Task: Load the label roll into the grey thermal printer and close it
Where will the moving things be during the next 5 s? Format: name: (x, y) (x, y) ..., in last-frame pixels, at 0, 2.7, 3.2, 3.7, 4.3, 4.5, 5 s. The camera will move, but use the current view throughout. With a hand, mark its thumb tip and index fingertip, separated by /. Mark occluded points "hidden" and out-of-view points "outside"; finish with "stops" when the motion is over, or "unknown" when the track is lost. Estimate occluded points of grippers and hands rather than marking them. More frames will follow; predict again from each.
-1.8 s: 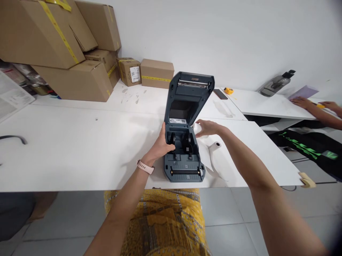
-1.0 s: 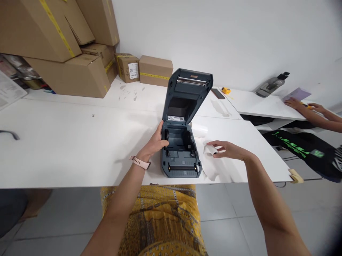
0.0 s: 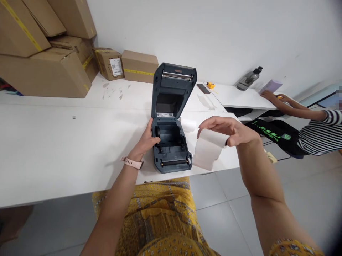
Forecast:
grey thermal printer: (171, 123) (170, 122) (174, 139) (173, 141) (173, 142) (173, 141) (174, 145)
small white label roll: (214, 138) (170, 141) stops
left hand: (160, 140)/(153, 117) (163, 136)/(153, 116) (178, 170)/(181, 172) (173, 179)/(172, 177) (176, 177)/(173, 163) (176, 177)/(172, 162) (185, 176)/(182, 183)
right hand: (232, 144)/(200, 130) (193, 53)/(177, 67) (204, 131)/(190, 111) (186, 179)/(178, 160) (169, 170)/(166, 159) (171, 168)/(169, 158) (201, 171)/(184, 153)

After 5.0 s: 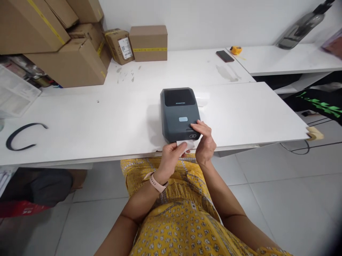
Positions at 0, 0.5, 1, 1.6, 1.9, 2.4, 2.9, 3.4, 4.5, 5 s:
grey thermal printer: (180, 114) (180, 114) (180, 114) (183, 108) (180, 100) (179, 95) stops
large white label roll: (203, 98) (203, 98) (203, 98) (203, 98) (203, 98) (203, 98) (203, 98) (211, 93) hidden (201, 96)
left hand: (189, 141)/(189, 149) (187, 143)/(187, 148) (187, 143)/(186, 149) (162, 140)/(172, 147) (164, 105)/(161, 95) (166, 94)/(161, 85) (167, 97)/(161, 86) (168, 96)/(162, 86) (174, 110)/(166, 90) (166, 114)/(167, 91)
right hand: (208, 138)/(191, 122) (203, 133)/(187, 122) (190, 126)/(181, 120) (210, 107)/(205, 92) (206, 74)/(205, 55) (209, 107)/(202, 108) (194, 102)/(194, 89) (210, 104)/(210, 94) (188, 103)/(182, 103) (179, 117)/(174, 115)

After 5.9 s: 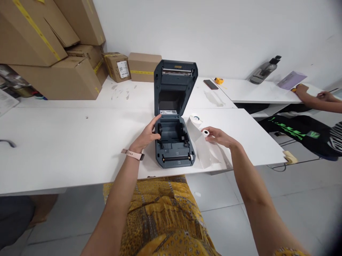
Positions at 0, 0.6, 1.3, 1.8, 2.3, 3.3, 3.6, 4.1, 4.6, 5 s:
grey thermal printer: (174, 119) (174, 119) (174, 119) (174, 119) (174, 119) (174, 119) (176, 125) (176, 137) (173, 135) (173, 135)
large white label roll: (195, 122) (195, 121) (166, 128) (166, 133) (169, 133) (169, 134) (169, 134) hidden hidden hidden
left hand: (163, 137)/(163, 115) (163, 137)/(161, 115) (161, 138)/(160, 114) (160, 138)/(159, 114) (161, 138)/(159, 114) (162, 136)/(161, 116) (138, 117)/(142, 115) (161, 138)/(162, 124) (173, 153)/(165, 139) (175, 155)/(168, 145)
right hand: (205, 140)/(202, 134) (195, 128)/(191, 118) (171, 137)/(166, 123) (167, 142)/(163, 127) (167, 141)/(163, 126) (213, 39)/(195, 49) (215, 89)/(190, 90) (206, 161)/(191, 150) (192, 153)/(193, 138) (193, 151)/(189, 139)

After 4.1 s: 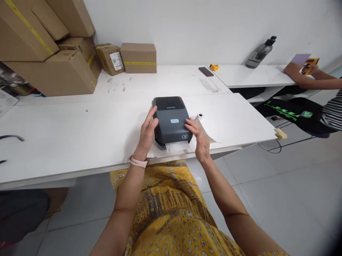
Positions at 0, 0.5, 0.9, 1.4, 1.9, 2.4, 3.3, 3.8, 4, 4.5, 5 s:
left hand: (158, 119)/(158, 107) (170, 132)/(162, 123) (172, 133)/(165, 127) (170, 134)/(165, 127) (177, 147)/(159, 128) (174, 147)/(157, 132) (173, 144)/(179, 159) (176, 143)/(179, 159) (176, 143)/(179, 159) (155, 140)/(153, 130) (158, 139)/(152, 126)
right hand: (199, 135)/(185, 127) (187, 132)/(188, 120) (188, 129)/(185, 122) (187, 131)/(187, 122) (191, 133)/(187, 122) (190, 134)/(187, 123) (191, 131)/(176, 123) (182, 131)/(174, 126) (178, 129)/(174, 127) (196, 135)/(191, 121) (194, 135)/(191, 121)

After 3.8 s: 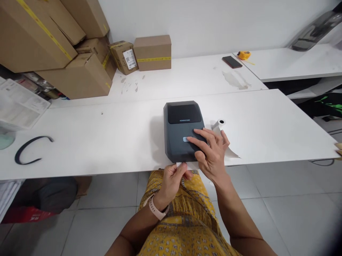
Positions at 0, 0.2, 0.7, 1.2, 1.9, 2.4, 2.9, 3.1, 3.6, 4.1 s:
grey thermal printer: (184, 132) (184, 132) (184, 132) (185, 132) (185, 131) (185, 117) (182, 109) stops
large white label roll: hidden hidden hidden hidden hidden (182, 124) (182, 124) (182, 124) (180, 123) (211, 103)
left hand: (188, 161)/(191, 178) (188, 161)/(190, 178) (163, 156)/(163, 141) (167, 154)/(161, 136) (163, 154)/(161, 136) (163, 114)/(156, 103) (172, 131)/(166, 108) (171, 131)/(167, 109) (171, 132)/(163, 106) (171, 129)/(162, 107)
right hand: (196, 148)/(187, 139) (192, 144)/(187, 140) (214, 152)/(209, 132) (212, 153)/(208, 132) (214, 158)/(209, 132) (215, 77)/(213, 46) (199, 51)/(209, 13) (184, 102)/(180, 95) (177, 134)/(168, 117) (223, 117)/(193, 93)

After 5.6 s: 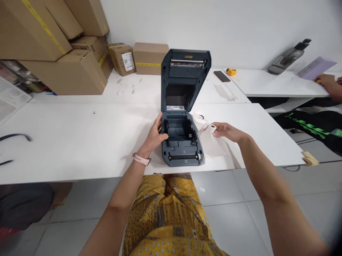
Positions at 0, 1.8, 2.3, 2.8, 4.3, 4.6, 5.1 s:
grey thermal printer: (181, 114) (181, 114) (181, 114) (181, 114) (184, 134) (184, 134) (185, 138)
small white label roll: (210, 129) (179, 136) (179, 138) hidden hidden hidden hidden
left hand: (170, 136)/(163, 112) (172, 133)/(167, 114) (180, 139)/(179, 136) (184, 150)/(180, 151) (183, 170)/(178, 156) (182, 171)/(179, 158) (191, 172)/(189, 184)
right hand: (214, 135)/(207, 131) (180, 137)/(174, 136) (182, 139)/(179, 133) unknown

